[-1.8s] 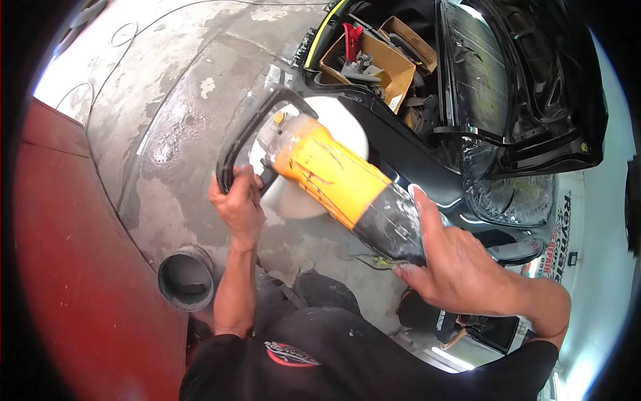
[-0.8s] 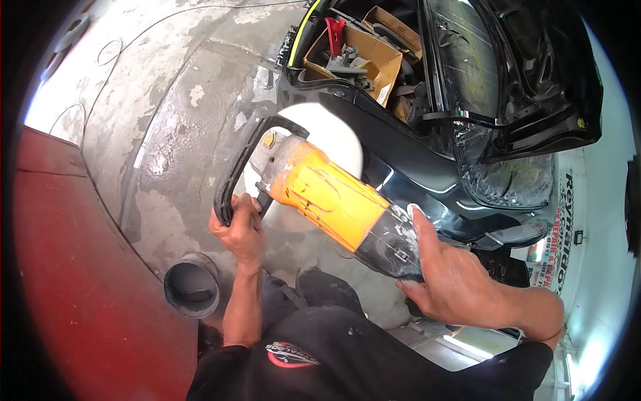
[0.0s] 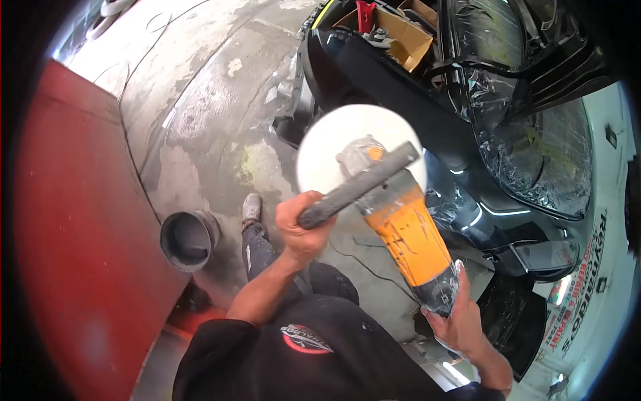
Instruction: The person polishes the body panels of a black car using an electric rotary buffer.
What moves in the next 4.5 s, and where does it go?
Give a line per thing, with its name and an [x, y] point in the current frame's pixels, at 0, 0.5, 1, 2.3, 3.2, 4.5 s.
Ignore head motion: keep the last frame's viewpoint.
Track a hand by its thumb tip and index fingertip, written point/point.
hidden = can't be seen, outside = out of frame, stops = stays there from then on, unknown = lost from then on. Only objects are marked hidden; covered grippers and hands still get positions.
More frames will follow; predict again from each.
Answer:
orange electric rotary buffer with white pad: [395, 211] [408, 205] [371, 122] [331, 202] [255, 95] [435, 263]
left hand: [333, 208]/[322, 209] [354, 210]/[343, 212] [285, 69]/[281, 74] [286, 191]/[271, 203] [207, 86]/[197, 88] [455, 270]/[454, 269]
right hand: [427, 312]/[463, 264] [429, 310]/[463, 268] [397, 242]/[432, 187] [346, 285]/[375, 258] [281, 196]/[317, 160] [379, 293]/[395, 291]

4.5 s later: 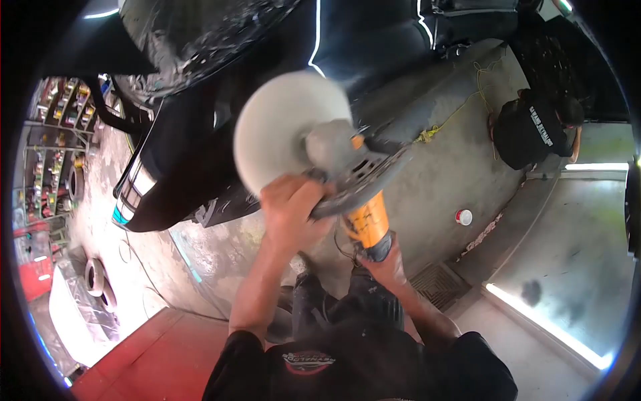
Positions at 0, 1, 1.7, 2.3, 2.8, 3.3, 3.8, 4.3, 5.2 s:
orange electric rotary buffer with white pad: [348, 180] [315, 221] [361, 187] [366, 177] [455, 128] [400, 164] [434, 131] [323, 216] [301, 242]
left hand: [330, 189]/[315, 200] [305, 236]/[306, 233] [354, 192]/[348, 187] [365, 163]/[348, 167] [470, 98]/[469, 88] [414, 162]/[419, 156] [449, 118]/[448, 108] [318, 211]/[305, 226] [294, 251]/[281, 265]
right hand: [359, 255]/[381, 230] [305, 291]/[324, 271] [348, 259]/[370, 240] [348, 260]/[371, 240] [418, 194]/[433, 183] [382, 247]/[395, 228] [401, 205]/[415, 192] [323, 297]/[340, 266] [304, 311]/[326, 281]

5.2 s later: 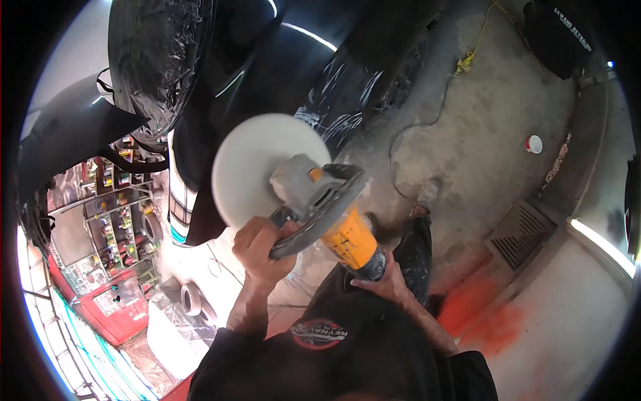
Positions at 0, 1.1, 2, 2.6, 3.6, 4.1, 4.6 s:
orange electric rotary buffer with white pad: [320, 211] [341, 119] [424, 0] [343, 67] outside [352, 35] [303, 32]
left hand: [290, 221]/[277, 239] [310, 126]/[298, 127] outside [298, 71]/[275, 76] outside [301, 48]/[282, 50] [237, 28]/[217, 39]
right hand: [352, 284]/[377, 247] [374, 210]/[399, 178] [449, 106]/[468, 86] [421, 177]/[442, 136] [491, 84]/[504, 57] [448, 147]/[464, 108] [392, 153]/[420, 112]

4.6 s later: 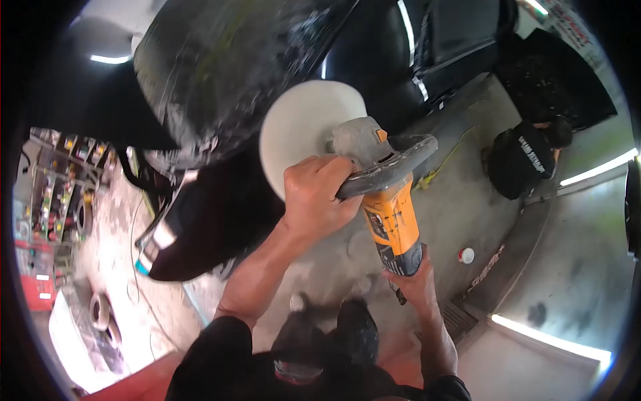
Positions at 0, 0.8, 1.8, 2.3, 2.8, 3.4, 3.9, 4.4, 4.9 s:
orange electric rotary buffer with white pad: [373, 180] [430, 111] [382, 218] [409, 194] [424, 193] [377, 232] [386, 239] [381, 243] [344, 276]
left hand: [357, 174]/[344, 174] [435, 78]/[433, 63] [381, 209]/[379, 196] [418, 180]/[422, 166] [436, 171]/[434, 160] [383, 239]/[387, 233] [401, 228]/[402, 221] [395, 234]/[397, 225] [358, 272]/[360, 266]
right hand: [384, 272]/[407, 248] [412, 196]/[431, 179] [372, 296]/[392, 277] [384, 265]/[401, 254] [393, 258]/[408, 245] [354, 296]/[371, 278] [357, 293]/[364, 282] [355, 289]/[362, 280] [320, 322]/[325, 313]

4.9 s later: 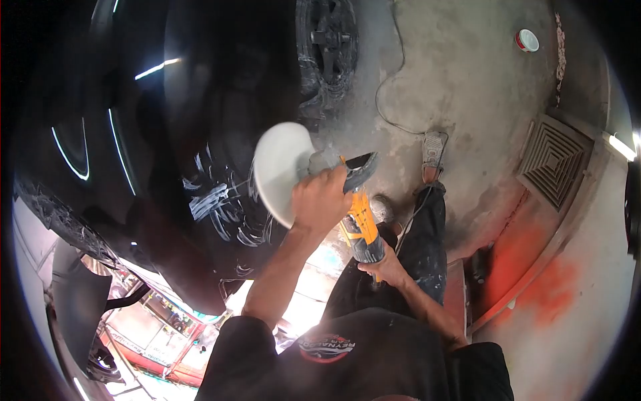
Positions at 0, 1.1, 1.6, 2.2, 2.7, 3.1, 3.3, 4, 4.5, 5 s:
orange electric rotary buffer with white pad: [343, 195] [350, 47] [326, 181] [327, 257] [336, 195] [320, 273] [317, 283] [343, 206] [341, 154] [313, 254]
left hand: [341, 190]/[337, 179] [339, 16]/[325, 5] [322, 169]/[313, 161] [329, 264]/[324, 259] [343, 189]/[339, 179] [322, 285]/[318, 281] [320, 294]/[317, 291] [347, 193]/[344, 186] [324, 138]/[317, 126] [311, 269]/[304, 272]
right hand: [358, 266]/[364, 245] [389, 142]/[393, 119] [359, 244]/[365, 221] [351, 302]/[354, 278] [350, 244]/[353, 230] [335, 305]/[339, 287] [334, 314]/[335, 296] [354, 254]/[357, 233] [362, 213]/[371, 189] [337, 302]/[344, 276]

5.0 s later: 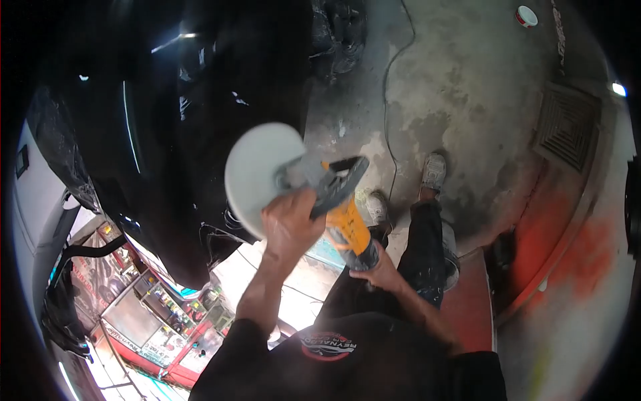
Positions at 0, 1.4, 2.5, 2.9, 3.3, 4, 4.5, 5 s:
orange electric rotary buffer with white pad: [322, 200] [321, 250] [280, 140] [277, 64] [281, 200] outside outside outside
left hand: [320, 204]/[311, 205] [322, 261]/[319, 264] [245, 149]/[227, 143] [244, 45]/[219, 35] [256, 237]/[241, 238] unknown
right hand: [350, 275]/[359, 243] [336, 298]/[341, 275] [342, 237]/[352, 202] [343, 185]/[353, 148] [348, 271]/[353, 232] [377, 23]/[382, 8] [393, 99]/[392, 75] [379, 21]/[383, 3]

